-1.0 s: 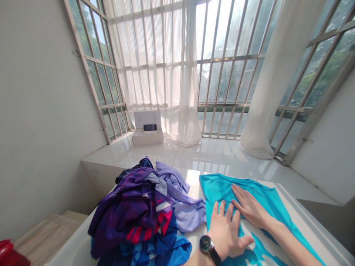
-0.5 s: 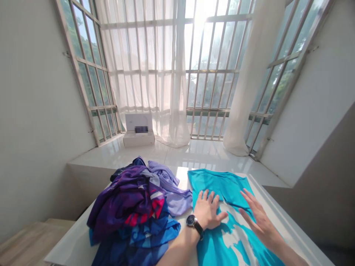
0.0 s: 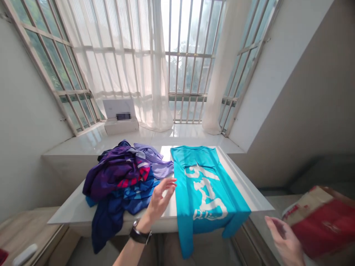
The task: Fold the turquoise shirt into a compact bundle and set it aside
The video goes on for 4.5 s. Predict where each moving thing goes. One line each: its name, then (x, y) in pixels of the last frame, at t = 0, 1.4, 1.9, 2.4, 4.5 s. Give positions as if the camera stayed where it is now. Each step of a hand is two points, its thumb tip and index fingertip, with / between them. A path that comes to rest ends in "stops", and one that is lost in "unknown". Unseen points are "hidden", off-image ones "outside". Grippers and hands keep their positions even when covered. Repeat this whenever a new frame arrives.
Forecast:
turquoise shirt: (205, 191) (212, 213) (209, 201) (206, 190) (204, 181)
right hand: (264, 215)/(266, 217) (261, 265)/outside unknown

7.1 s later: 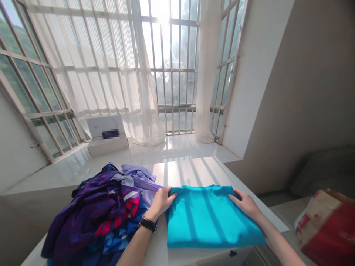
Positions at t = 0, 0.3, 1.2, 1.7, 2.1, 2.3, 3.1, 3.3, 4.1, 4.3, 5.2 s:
turquoise shirt: (210, 216) (210, 214) (203, 205) (203, 194) (208, 192) (211, 192) (186, 187) (186, 187) (182, 184) stops
lavender garment: (142, 183) (142, 183) (142, 183) (142, 183) (143, 184) (142, 185) (131, 186) stops
left hand: (175, 192)/(172, 197) (173, 191)/(170, 196) (183, 203)/(185, 194) (196, 222)/(191, 209) (171, 196)/(173, 196) (170, 191)/(171, 197) (189, 214)/(186, 203) (188, 213)/(187, 198) (183, 213)/(182, 194) (180, 214)/(181, 198) (168, 201)/(173, 199)

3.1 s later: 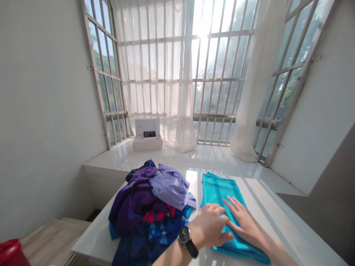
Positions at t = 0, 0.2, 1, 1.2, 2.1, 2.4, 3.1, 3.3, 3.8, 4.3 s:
turquoise shirt: (226, 207) (224, 206) (220, 202) (222, 200) (221, 199) (222, 199) (219, 196) (222, 198) (222, 198) (228, 205)
left hand: (234, 241)/(229, 227) (230, 240)/(227, 220) (222, 237)/(221, 213) (218, 236)/(219, 218) (205, 215)/(211, 216) (216, 220)/(215, 215) (213, 218)/(216, 220) (211, 217)/(211, 217) (211, 214)/(216, 207) (222, 230)/(224, 224)
right hand: (224, 219)/(222, 203) (231, 225)/(230, 210) (232, 217)/(228, 207) (224, 226)/(221, 216) (219, 222)/(217, 215) (216, 207)/(218, 215) (223, 205)/(224, 209) (220, 212)/(217, 209) (231, 228)/(225, 217) (239, 254)/(238, 233)

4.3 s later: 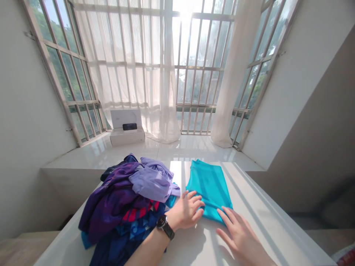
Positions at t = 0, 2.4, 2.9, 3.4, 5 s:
turquoise shirt: (209, 189) (225, 199) (219, 199) (214, 199) (204, 188)
left hand: (203, 212)/(205, 206) (222, 244)/(222, 232) (212, 219)/(208, 206) (211, 224)/(210, 207) (203, 218)/(197, 214)

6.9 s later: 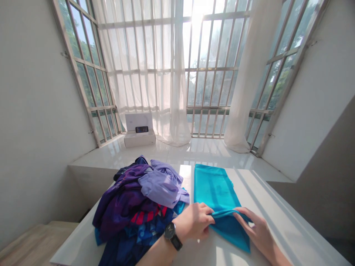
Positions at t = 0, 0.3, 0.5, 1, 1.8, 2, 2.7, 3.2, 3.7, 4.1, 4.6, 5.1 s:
turquoise shirt: (219, 199) (218, 199) (218, 200) (217, 199) (216, 197) (216, 197) (218, 200) (218, 201) (223, 217) (227, 229) (212, 190) (210, 188)
left hand: (208, 230)/(212, 228) (214, 229)/(213, 225) (219, 228)/(213, 226) (222, 229)/(216, 229) (221, 225)/(221, 226) (221, 226)/(220, 225) (216, 228)/(228, 214) (213, 243)/(222, 236) outside outside/(237, 263) (217, 227)/(218, 208) (204, 214)/(203, 214)
right hand: (234, 214)/(233, 213) (234, 214)/(233, 213) (234, 215)/(233, 214) (241, 230)/(240, 224) (230, 225)/(228, 224) (229, 224)/(227, 224) (250, 234)/(243, 217) (246, 256)/(240, 236) outside/(253, 264) outside/(240, 260) (224, 222)/(220, 203) (222, 218)/(218, 206)

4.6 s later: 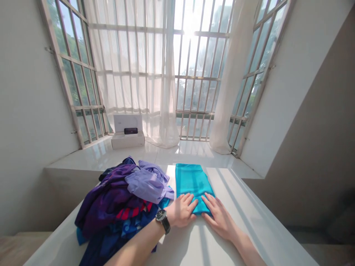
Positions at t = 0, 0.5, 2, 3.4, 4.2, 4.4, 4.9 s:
left hand: (197, 218)/(199, 202) (187, 208)/(185, 208) (184, 192)/(181, 194) (183, 192)/(179, 200) (178, 192)/(177, 196) (178, 191)/(177, 194) (176, 192)/(176, 193)
right hand: (203, 213)/(201, 198) (202, 211)/(199, 201) (207, 197)/(211, 199) (209, 198)/(217, 207) stops

